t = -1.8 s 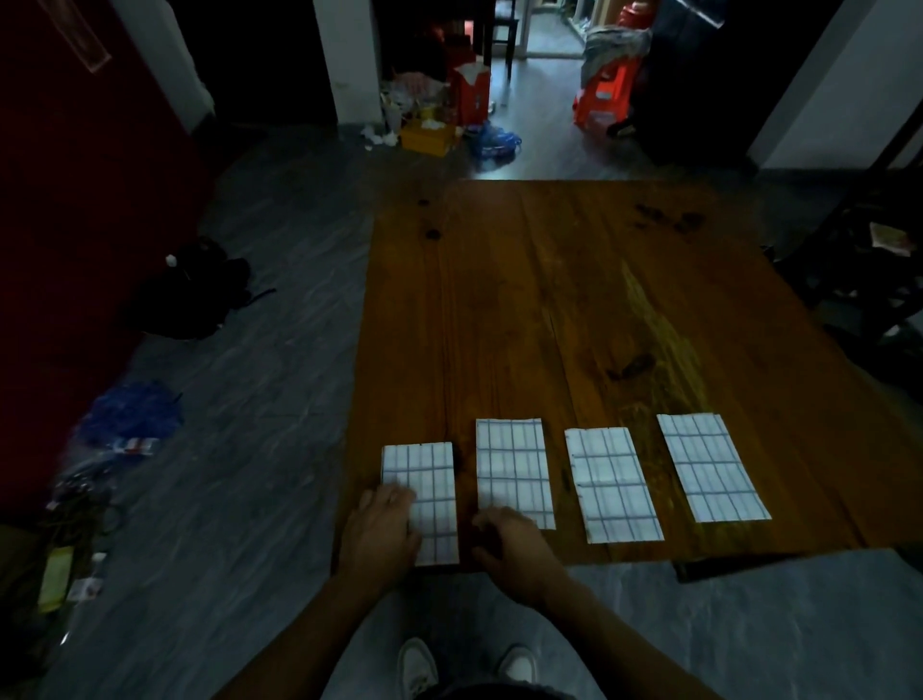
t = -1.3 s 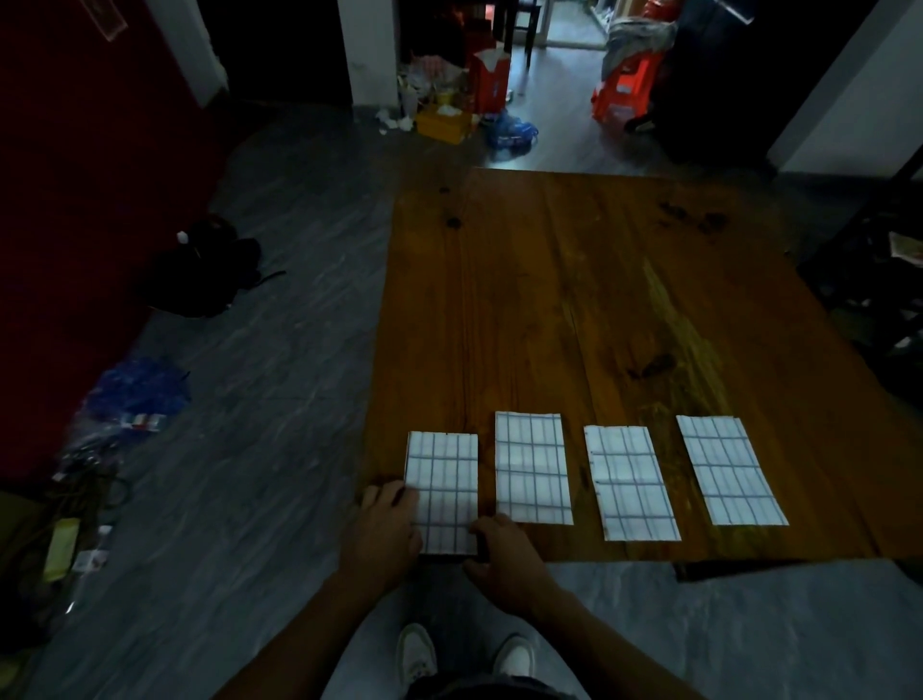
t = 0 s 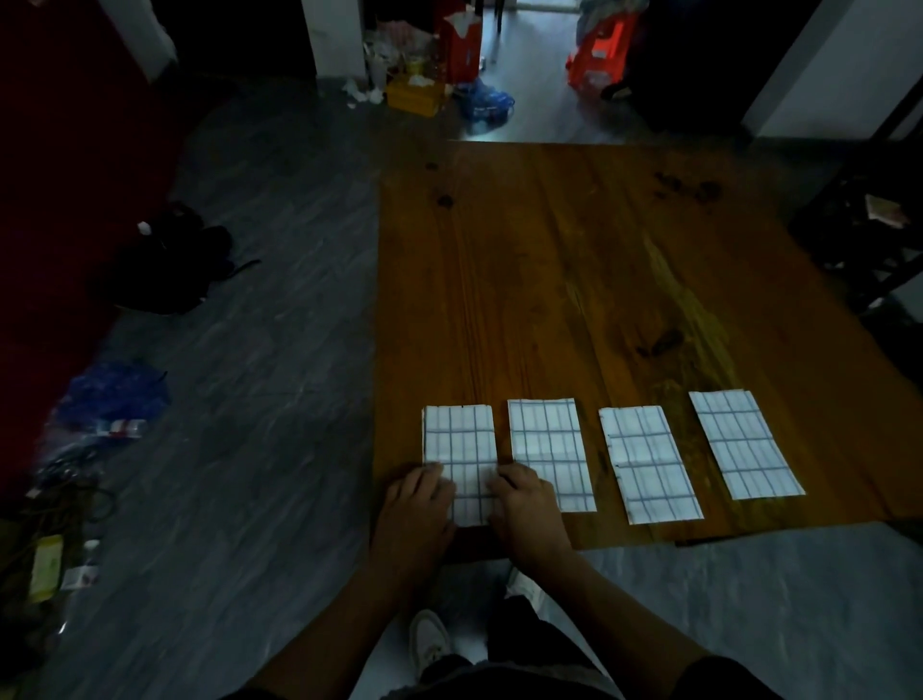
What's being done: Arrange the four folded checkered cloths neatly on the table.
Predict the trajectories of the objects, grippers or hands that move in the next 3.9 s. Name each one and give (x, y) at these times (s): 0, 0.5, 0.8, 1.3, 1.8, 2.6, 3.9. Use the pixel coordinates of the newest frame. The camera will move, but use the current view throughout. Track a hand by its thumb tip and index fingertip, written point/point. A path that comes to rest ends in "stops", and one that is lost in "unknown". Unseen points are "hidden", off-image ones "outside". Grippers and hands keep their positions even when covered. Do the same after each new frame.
left hand: (451, 544)/(451, 505) (465, 501)/(454, 457) (480, 495)/(470, 441) (520, 481)/(498, 416) (502, 484)/(476, 424) (541, 475)/(519, 420) (658, 535)/(648, 482)
right hand: (489, 514)/(484, 480) (523, 491)/(526, 450) (547, 513)/(557, 449) (553, 501)/(554, 444) (547, 491)/(549, 437) (590, 492)/(606, 445) (672, 524)/(663, 472)

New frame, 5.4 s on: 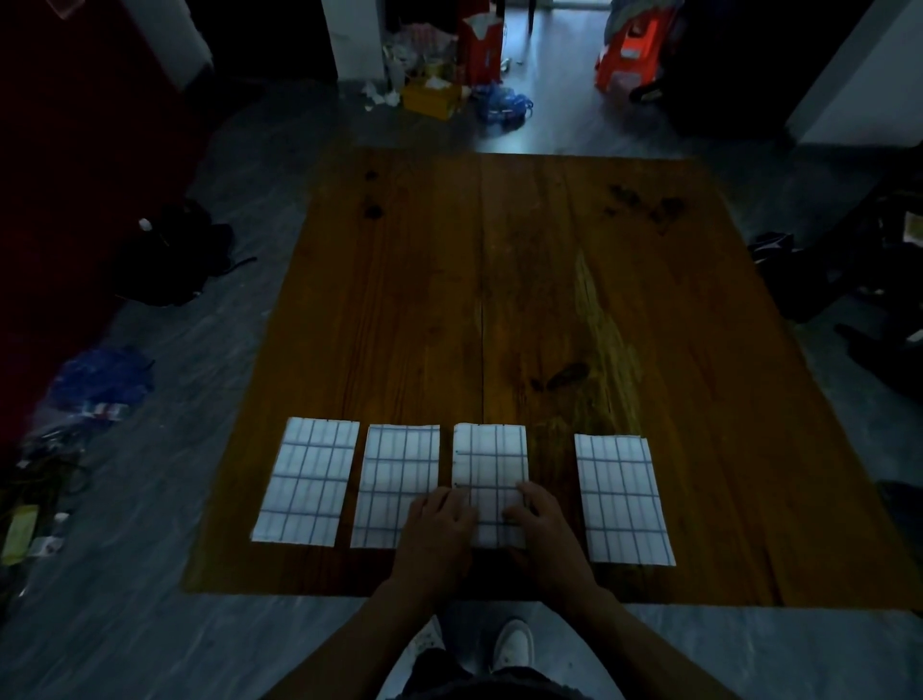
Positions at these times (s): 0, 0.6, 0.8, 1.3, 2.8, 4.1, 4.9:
folded white checkered cloth: (623, 498) (623, 498) (623, 498) (620, 499) (611, 497) (585, 479) (586, 483)
left hand: (468, 556)/(470, 525) (485, 494)/(477, 474) (504, 458)/(500, 429) (575, 482)/(571, 452) (634, 569)/(628, 514) (593, 547)/(590, 499) (592, 541)/(572, 504)
right hand: (505, 551)/(504, 516) (535, 503)/(541, 473) (577, 497)/(591, 466) (659, 507)/(669, 476) (673, 566)/(664, 499) (630, 552)/(620, 512) (639, 576)/(627, 520)

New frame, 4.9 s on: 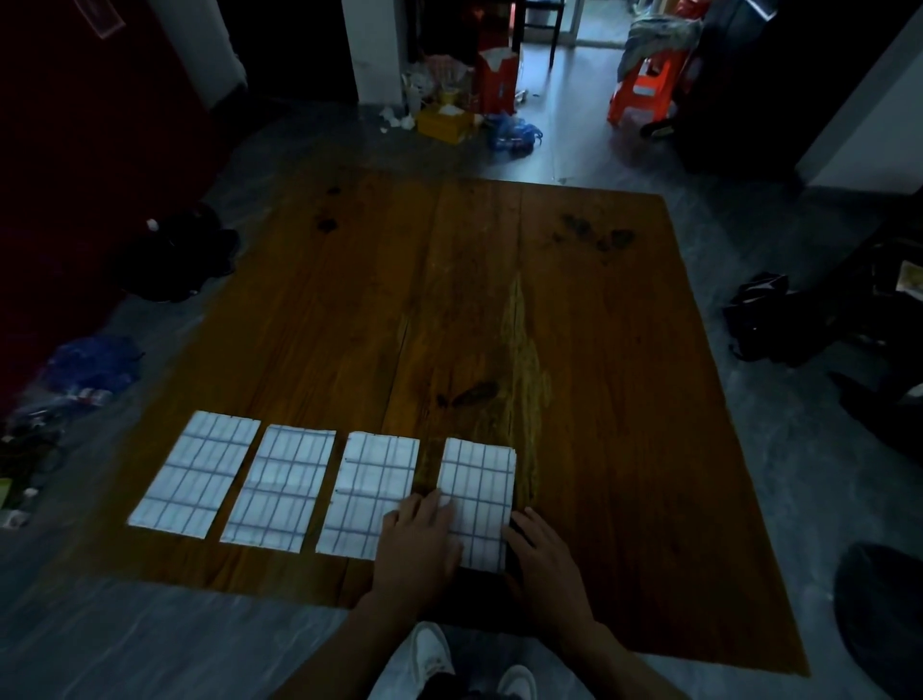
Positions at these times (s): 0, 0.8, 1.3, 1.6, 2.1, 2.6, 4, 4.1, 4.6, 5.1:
folded white checkered cloth: (475, 502) (465, 502) (459, 501) stops
left hand: (457, 560)/(447, 521) (435, 584)/(435, 535) (429, 588)/(426, 536) (435, 565)/(427, 531) (388, 545)/(379, 503) (387, 541)/(379, 499) (251, 470)/(234, 450) (254, 470)/(238, 452) (255, 464)/(241, 447) (277, 434)/(265, 410)
right hand: (502, 603)/(501, 543) (494, 601)/(488, 548) (487, 590)/(480, 546) (473, 583)/(472, 534) (455, 558)/(437, 518) (451, 575)/(438, 532) (372, 525)/(366, 491) (373, 522)/(369, 488) (376, 498)/(382, 461) (393, 421)/(409, 380)

